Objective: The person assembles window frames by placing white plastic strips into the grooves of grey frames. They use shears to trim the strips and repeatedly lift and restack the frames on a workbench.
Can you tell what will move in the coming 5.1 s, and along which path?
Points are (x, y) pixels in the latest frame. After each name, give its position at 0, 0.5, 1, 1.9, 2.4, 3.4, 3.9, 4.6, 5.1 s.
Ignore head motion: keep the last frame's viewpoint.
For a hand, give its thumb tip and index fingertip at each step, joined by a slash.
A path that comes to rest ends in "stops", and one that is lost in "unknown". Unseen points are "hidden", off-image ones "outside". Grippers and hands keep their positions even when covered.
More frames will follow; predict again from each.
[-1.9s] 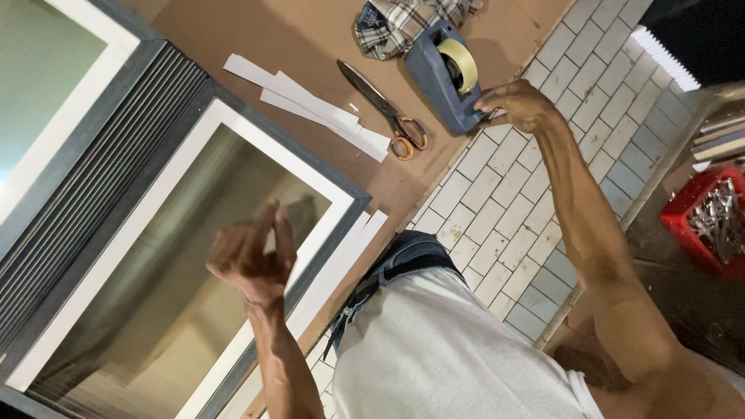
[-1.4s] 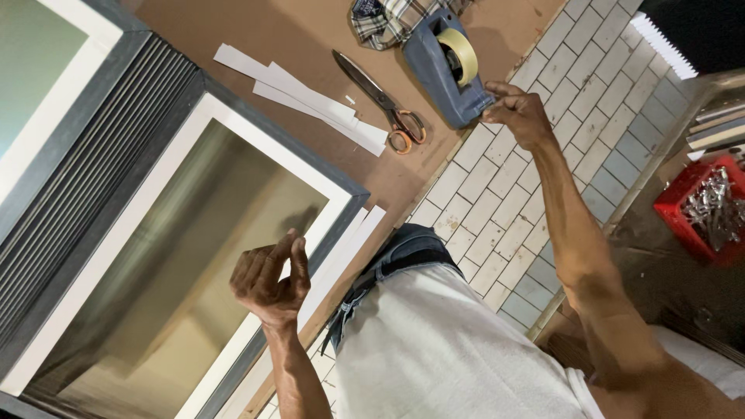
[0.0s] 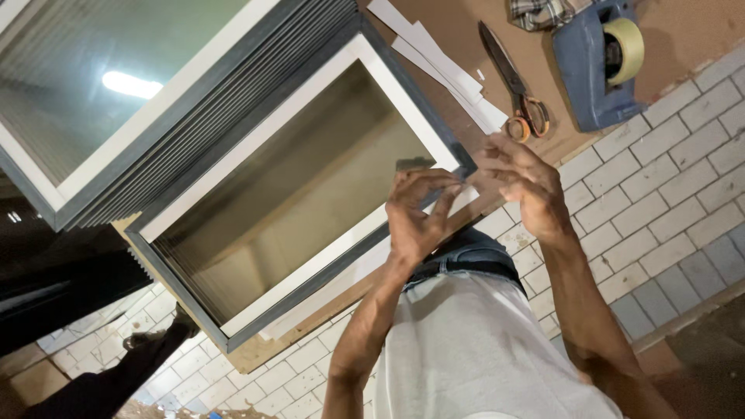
piece of clear tape: (468, 175) (438, 175) (459, 179) (455, 177) (459, 174) hidden hidden hidden hidden
piece of clear tape: hidden hidden hidden hidden hidden hidden (630, 112) (461, 182) (313, 242)
left hand: (458, 196)/(455, 185) (431, 174)/(430, 170) (422, 173)/(438, 157) (435, 184)/(457, 166) (446, 175)/(447, 168) (458, 180)/(442, 158) (468, 195)/(468, 177) (487, 191)/(483, 170) (317, 274)/(309, 272)
right hand: (506, 192)/(488, 142) (448, 181)/(447, 173) (474, 195)/(468, 191) (483, 207)/(472, 197) (551, 230)/(549, 215) (639, 103)/(638, 100) (626, 122)/(623, 124) (576, 162)/(551, 152) (349, 231)/(325, 219)

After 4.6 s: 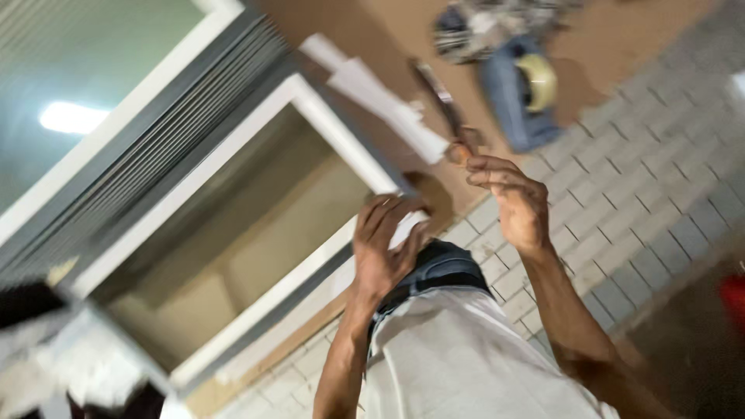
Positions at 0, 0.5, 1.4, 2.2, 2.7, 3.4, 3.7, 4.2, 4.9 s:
short white plastic strip: (390, 107) (390, 107) (390, 107) (368, 122) (348, 97) (373, 121) (374, 120) (376, 117) (409, 129)
piece of clear tape: (399, 213) (252, 286) (169, 333) (312, 282) (303, 284) (312, 285) (311, 280) (311, 283) (252, 271)
left hand: (419, 223)/(412, 205) (257, 320)/(246, 319) (168, 344)/(156, 343) (312, 296)/(305, 287) (310, 305)/(297, 288) (319, 311)/(306, 290) (320, 307)/(307, 286) (318, 305)/(307, 286) (313, 302)/(301, 281)
right hand: (499, 190)/(478, 182) (290, 271)/(265, 261) (445, 164)/(451, 143) (398, 136)/(404, 124) (400, 123)/(403, 121) (409, 151)/(422, 134) (412, 150)/(425, 138) (413, 148)/(423, 145) (422, 162)/(426, 159)

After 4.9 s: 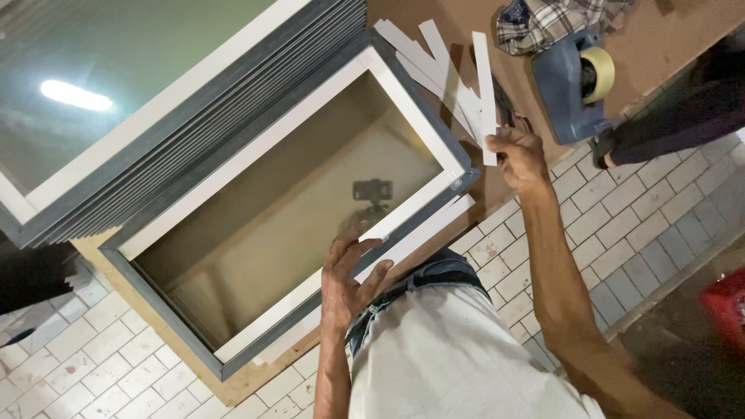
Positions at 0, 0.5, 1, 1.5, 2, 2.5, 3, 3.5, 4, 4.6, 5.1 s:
short white plastic strip: (485, 99) (327, 177) (194, 291) (180, 294) (182, 284) (176, 295) (182, 292) (170, 299) (185, 290) stops
piece of clear tape: (329, 229) (285, 218) (210, 226) (145, 233) (147, 233) (124, 230) (133, 220) (134, 237) hidden hidden hidden
left hand: (391, 264)/(377, 242) (333, 252)/(284, 223) (204, 261)/(121, 283) (202, 259)/(142, 241) (202, 258)/(160, 239) (179, 254)/(116, 239) (181, 241)/(126, 226) (157, 246)/(143, 241) (155, 213)/(162, 209) (163, 216)/(153, 210) (166, 231)/(152, 222)
right hand: (486, 137)/(489, 134) (375, 239)/(380, 246) (263, 304)/(263, 286) (251, 276)/(240, 256) (239, 268)/(193, 237) (230, 280)/(195, 243) (230, 282)/(197, 245) (222, 280)/(192, 243) (224, 280)/(188, 244) (224, 281)/(192, 244) (231, 277)/(198, 244)

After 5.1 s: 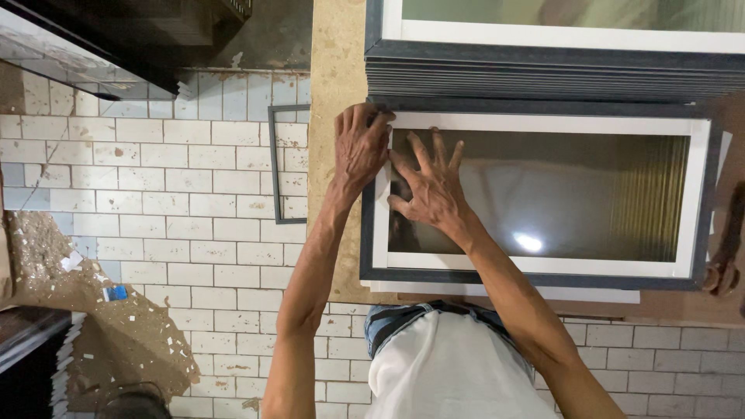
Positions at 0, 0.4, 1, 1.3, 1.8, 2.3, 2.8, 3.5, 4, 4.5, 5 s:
piece of clear tape: hidden hidden hidden hidden hidden outside outside (674, 284) (449, 269) (381, 255) (382, 252)
left hand: (388, 129)/(391, 114) (389, 134)/(399, 110) (374, 137)/(372, 104) (345, 165)/(321, 133) (576, 327)/(585, 321) (621, 311)/(639, 311) (665, 358)/(677, 356) (668, 300)/(660, 278) (447, 281)/(443, 278) (386, 253)/(360, 245) (387, 252)/(351, 242)
right hand: (391, 204)/(392, 158) (391, 201)/(392, 152) (390, 204)/(395, 157) (630, 265)/(649, 251) outside outside (736, 333)/(734, 333) outside/(687, 282) (485, 246)/(477, 217) (418, 252)/(397, 242) (419, 243)/(393, 243)

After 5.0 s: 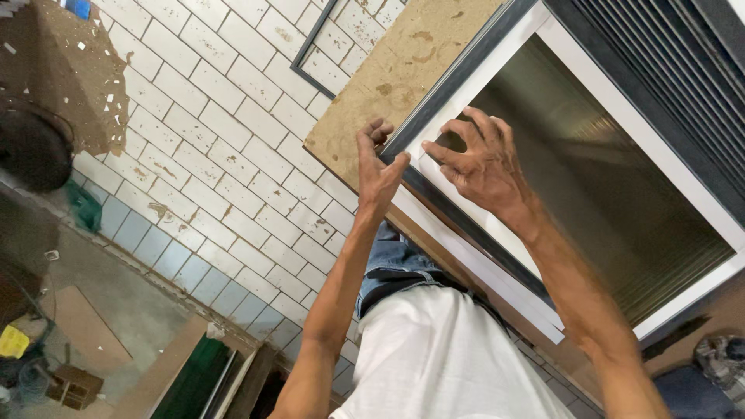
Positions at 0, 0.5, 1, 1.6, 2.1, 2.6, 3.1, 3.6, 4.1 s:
grey window frame with glass: (579, 175) (579, 175) (579, 175) (579, 175) (579, 175) (579, 175) (579, 175) (570, 195) (622, 201)
piece of clear tape: (402, 151) (407, 167) (409, 163) (409, 165) hidden hidden hidden hidden hidden
left hand: (406, 154)/(379, 119) (407, 169)/(411, 173) (406, 164)/(409, 171) (402, 168)/(409, 171) (356, 174)/(356, 170) (353, 172)/(356, 172) (350, 164)/(351, 158) (398, 94)/(388, 80) (397, 80)/(380, 66)
right hand: (444, 168)/(424, 148) (443, 168)/(424, 148) (441, 165)/(421, 156) (450, 164)/(417, 161) (417, 161)/(422, 158) (412, 161)/(423, 149) (390, 196)/(407, 155) (618, 305)/(641, 307) (663, 335)/(676, 335)

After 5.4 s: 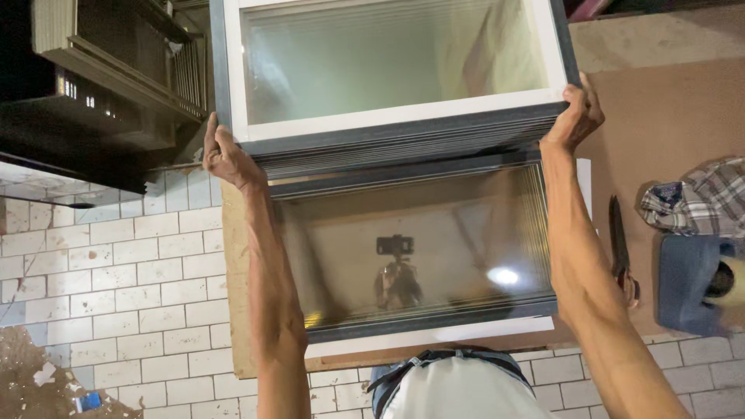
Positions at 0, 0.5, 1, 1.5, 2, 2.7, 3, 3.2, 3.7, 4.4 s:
grey window frame with glass: (393, 56) (394, 50) (393, 54) (408, 90) stops
left hand: (215, 122)/(206, 103) (200, 116)/(198, 98) (204, 115)/(203, 99) (232, 186)/(220, 172) (296, 272)/(279, 264) (269, 294)/(258, 287) (280, 291)/(269, 284) (275, 299)/(274, 285) (283, 295)/(264, 291) (317, 321)/(316, 314)
right hand: (572, 86)/(578, 61) (579, 82)/(580, 57) (592, 75)/(576, 75) (654, 180)/(648, 169) (610, 282)/(618, 264) (491, 226)/(523, 182) (359, 253)/(362, 186) (264, 282)/(260, 220) (387, 360)/(379, 313) (578, 330)/(587, 314)

